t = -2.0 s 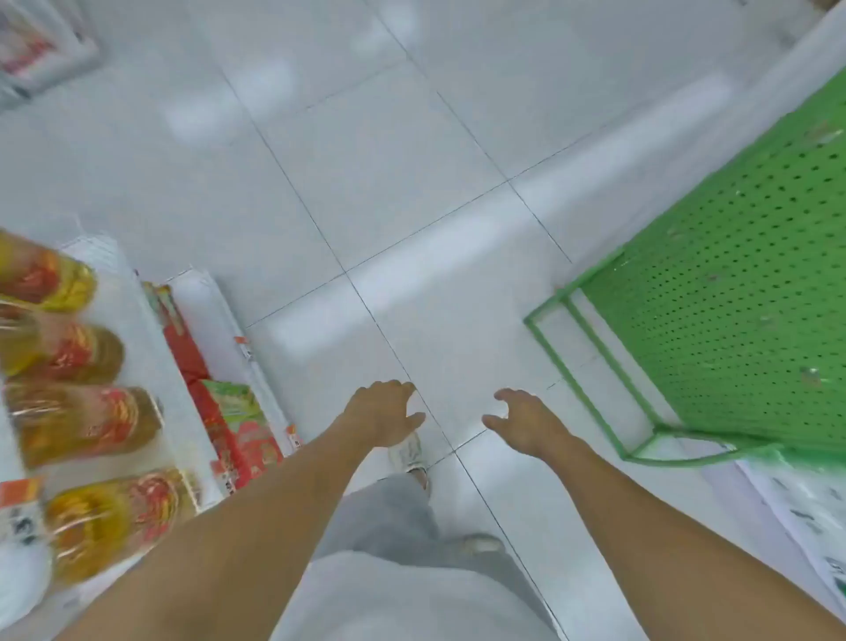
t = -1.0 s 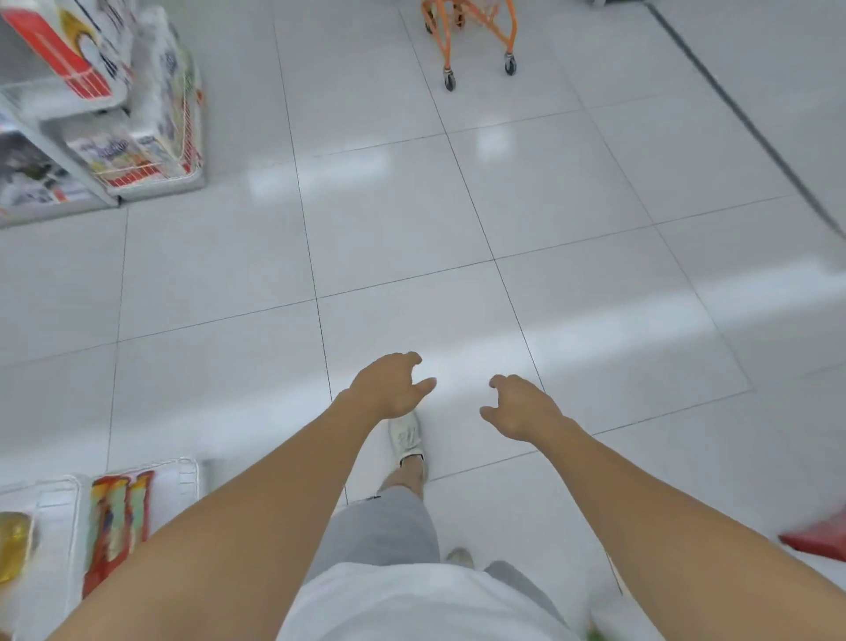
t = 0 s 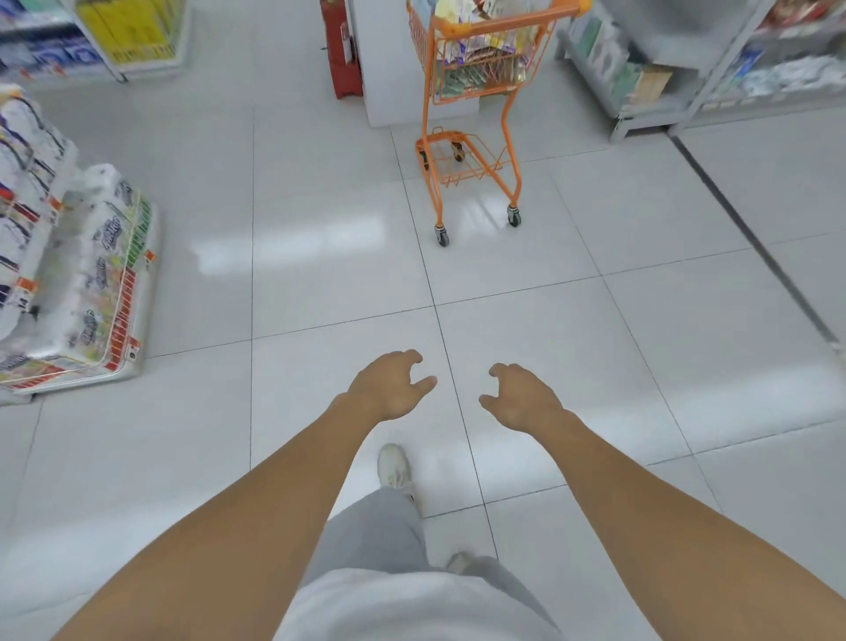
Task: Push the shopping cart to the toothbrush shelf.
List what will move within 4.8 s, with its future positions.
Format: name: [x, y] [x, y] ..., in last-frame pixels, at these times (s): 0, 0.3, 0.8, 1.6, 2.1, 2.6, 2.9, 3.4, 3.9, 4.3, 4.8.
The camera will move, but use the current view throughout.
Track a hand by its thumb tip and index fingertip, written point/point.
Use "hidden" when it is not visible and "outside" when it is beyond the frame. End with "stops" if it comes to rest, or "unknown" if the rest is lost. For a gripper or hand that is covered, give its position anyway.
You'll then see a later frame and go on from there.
orange shopping cart: [478, 86] [478, 86] [478, 86] outside outside [493, 6] [477, 25] [445, 62] [431, 93] [398, 153] [343, 248]
left hand: [432, 377]/[419, 358] [431, 248]/[420, 243] [482, 126]/[472, 128] [502, 20]/[480, 40] [496, 37]/[483, 37] [493, 60]/[489, 59] [491, 85]/[489, 87] [491, 117]/[492, 128] [492, 125]/[502, 147] [469, 168]/[486, 187] [423, 242]/[450, 256]
right hand: [486, 395]/[494, 371] [479, 263]/[486, 252] [519, 137]/[524, 133] [535, 29]/[542, 23] [546, 28]/[552, 26] [542, 42]/[547, 35] [535, 51]/[539, 47] [504, 72]/[506, 67] [489, 88]/[468, 90] [446, 139]/[428, 129] [383, 212]/[364, 203]

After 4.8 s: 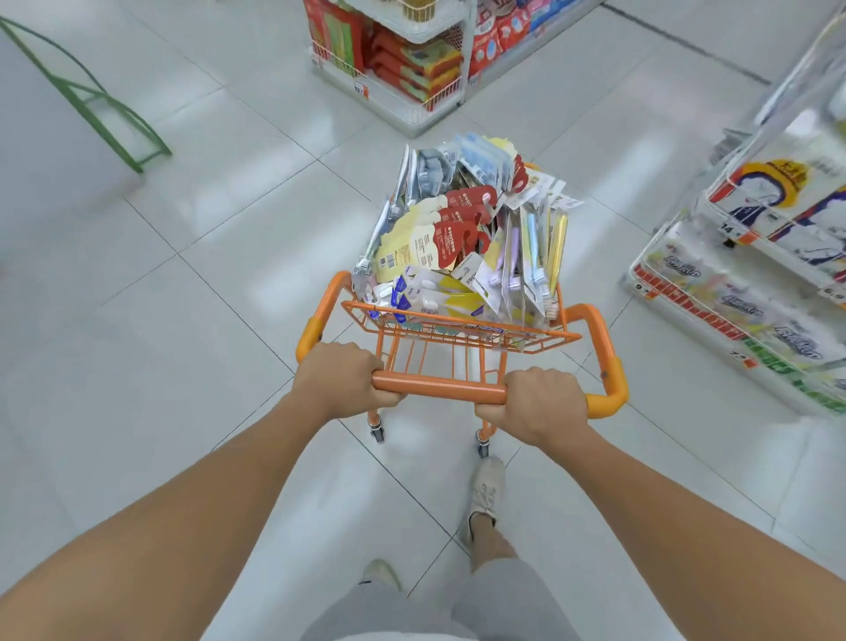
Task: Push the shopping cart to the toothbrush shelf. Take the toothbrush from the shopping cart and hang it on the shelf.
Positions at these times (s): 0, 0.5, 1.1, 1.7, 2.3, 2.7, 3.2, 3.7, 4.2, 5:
orange shopping cart: [463, 297] [390, 174] [298, 53] outside outside outside outside outside outside outside
left hand: [404, 386]/[360, 388] [378, 253]/[339, 272] [296, 102]/[269, 122] [242, 15]/[223, 31] outside outside outside outside outside outside
right hand: [483, 402]/[518, 404] [439, 242]/[468, 235] [346, 91]/[371, 87] outside outside outside outside outside outside outside

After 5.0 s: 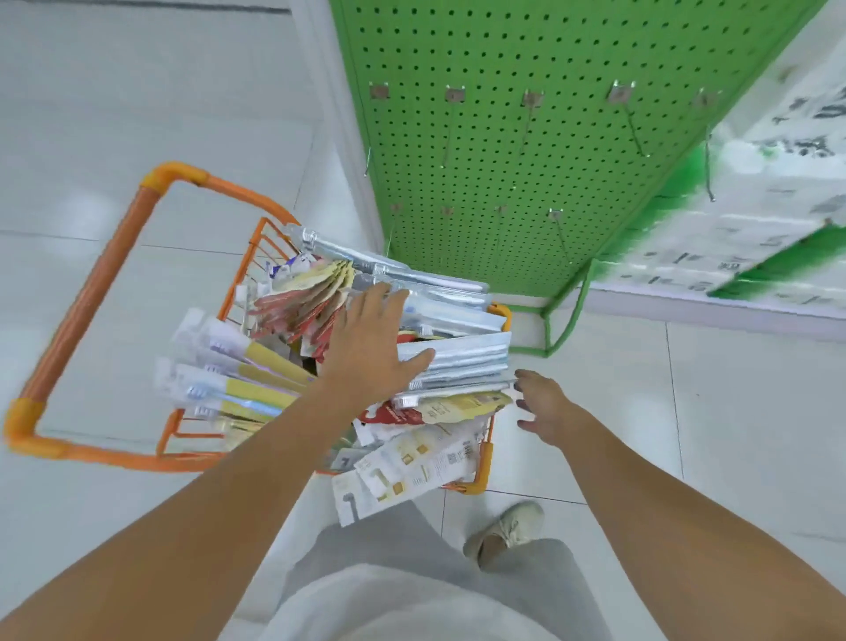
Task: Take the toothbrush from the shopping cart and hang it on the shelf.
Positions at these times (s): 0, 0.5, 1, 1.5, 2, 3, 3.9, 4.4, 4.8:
orange shopping cart: [324, 357] [241, 356] stops
pale blue twin toothbrush pack: hidden hidden hidden hidden hidden [334, 330] [324, 328] [285, 314] [287, 264]
stack of pale blue twin toothbrush packs: hidden hidden hidden [339, 338] [317, 360] [306, 359] [317, 363] [239, 361] [156, 334]
left hand: [432, 347]/[403, 293] [427, 357]/[407, 299] [366, 346]/[340, 288] [321, 375]/[259, 355] [276, 379]/[250, 363] [251, 356]/[246, 362] [269, 345]/[268, 355] [178, 337]/[176, 351] [52, 313]/[48, 325]
right hand: [518, 382]/[514, 377] [497, 353]/[478, 363] [443, 331]/[425, 348] [385, 355]/[377, 317] [355, 361]/[356, 348] [360, 323]/[367, 317] [355, 317]/[356, 318] [307, 299]/[308, 305] [308, 248]/[309, 253]

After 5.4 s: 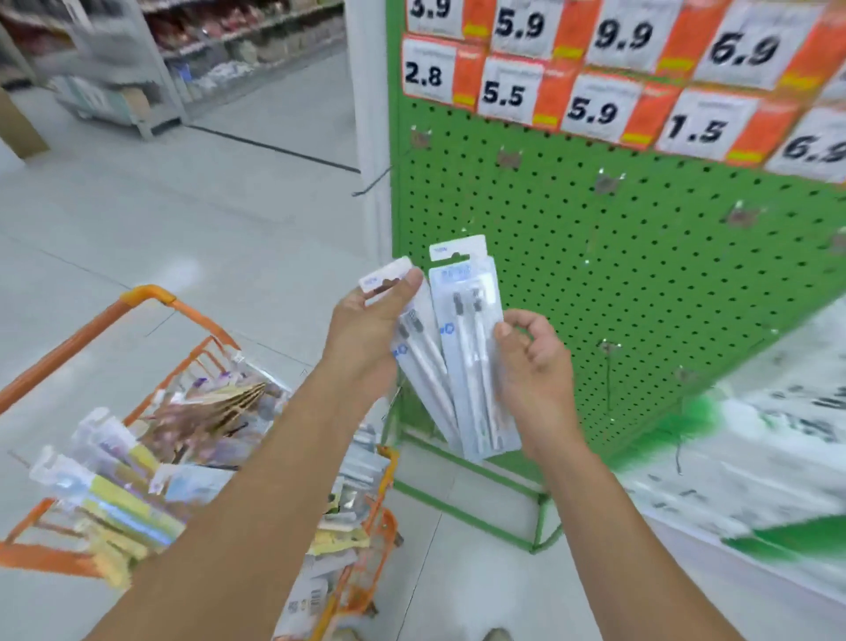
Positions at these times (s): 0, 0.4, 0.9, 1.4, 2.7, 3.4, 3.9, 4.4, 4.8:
pale blue twin toothbrush pack: [473, 350] [641, 382] [617, 378] outside outside outside hidden hidden hidden
stack of pale blue twin toothbrush packs: [416, 357] [602, 330] [564, 351] [728, 407] outside [830, 386] [829, 312] stops
left hand: [420, 277]/[418, 276] [617, 289]/[612, 301] [588, 351]/[578, 347] [727, 395]/[744, 388] [839, 403]/outside [808, 371]/[793, 380] [702, 456]/[702, 446] [251, 543]/[243, 543] [203, 489]/[166, 491]
right hand: [505, 323]/[493, 321] [653, 355]/[631, 361] [619, 365]/[605, 374] outside outside/[843, 337] outside [815, 386]/[811, 392] [345, 540]/[346, 513] [241, 493]/[243, 471]

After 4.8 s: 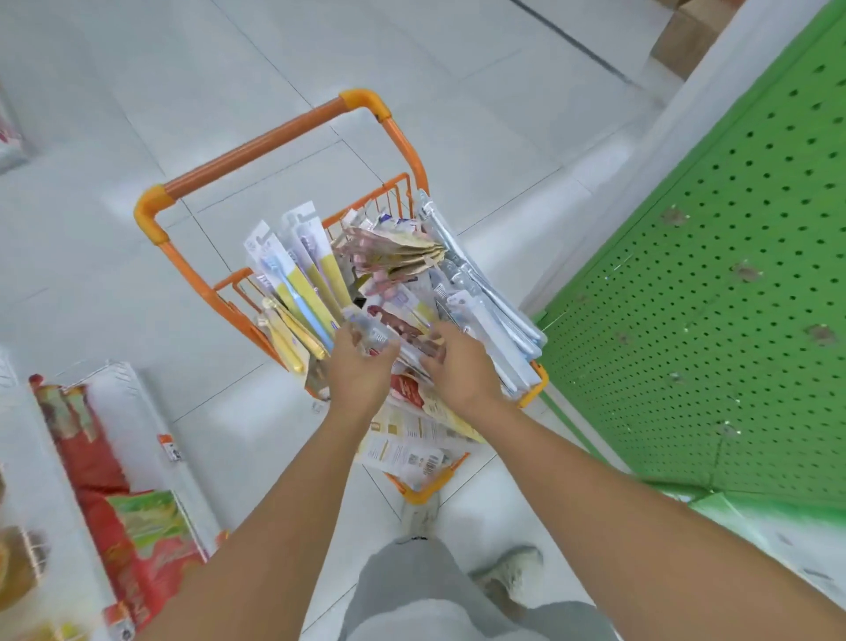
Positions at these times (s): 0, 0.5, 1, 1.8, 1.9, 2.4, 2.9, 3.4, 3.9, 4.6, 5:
pale blue twin toothbrush pack: [394, 346] [412, 348] [396, 309] outside outside outside outside outside outside outside outside
slim single toothbrush pack: hidden [475, 317] [511, 327] outside outside outside outside outside outside outside outside
left hand: [394, 336]/[356, 320] [411, 326]/[397, 328] [413, 281]/[409, 266] outside outside outside outside outside outside outside outside
right hand: [423, 356]/[428, 336] [465, 341]/[463, 340] [530, 310]/[523, 314] outside outside outside outside outside outside outside outside

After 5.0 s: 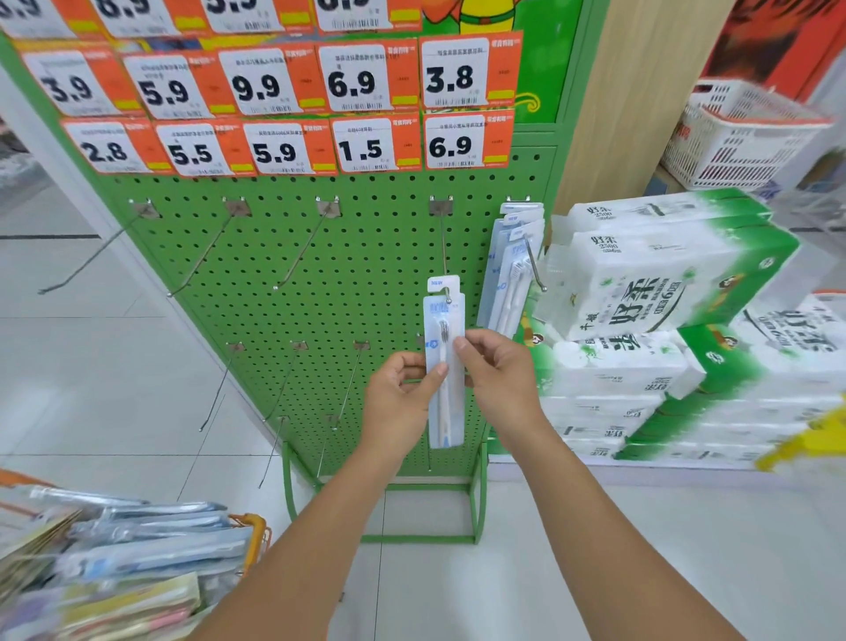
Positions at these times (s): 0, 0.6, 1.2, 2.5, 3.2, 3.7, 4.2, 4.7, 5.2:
slim single toothbrush pack: [446, 363] [433, 268] hidden hidden hidden hidden [437, 266] stops
rounded pack with blue and white toothbrushes: hidden hidden hidden hidden outside [63, 587] [233, 498] [367, 462] [362, 438]
slim single toothbrush pack: hidden hidden hidden [110, 552] [95, 537] [111, 521] [294, 427] [471, 446] [444, 378]
slim single toothbrush pack: hidden hidden hidden [84, 574] [66, 546] [94, 510] [277, 400] [388, 369] [383, 345]
left hand: [444, 365]/[433, 362] [360, 384]/[359, 379] [54, 577]/[49, 580] [50, 591]/[17, 579] [18, 599]/outside [55, 554]/[79, 530] [237, 467]/[254, 433] [383, 441]/[369, 413] [373, 415]/[360, 389]
right hand: [457, 342]/[449, 346] [431, 323]/[430, 338] [132, 579]/[137, 542] [58, 581]/[80, 558] [40, 518]/[47, 511] [60, 494]/[74, 488] [259, 376]/[283, 383] [452, 405]/[459, 378] [427, 341]/[435, 319]

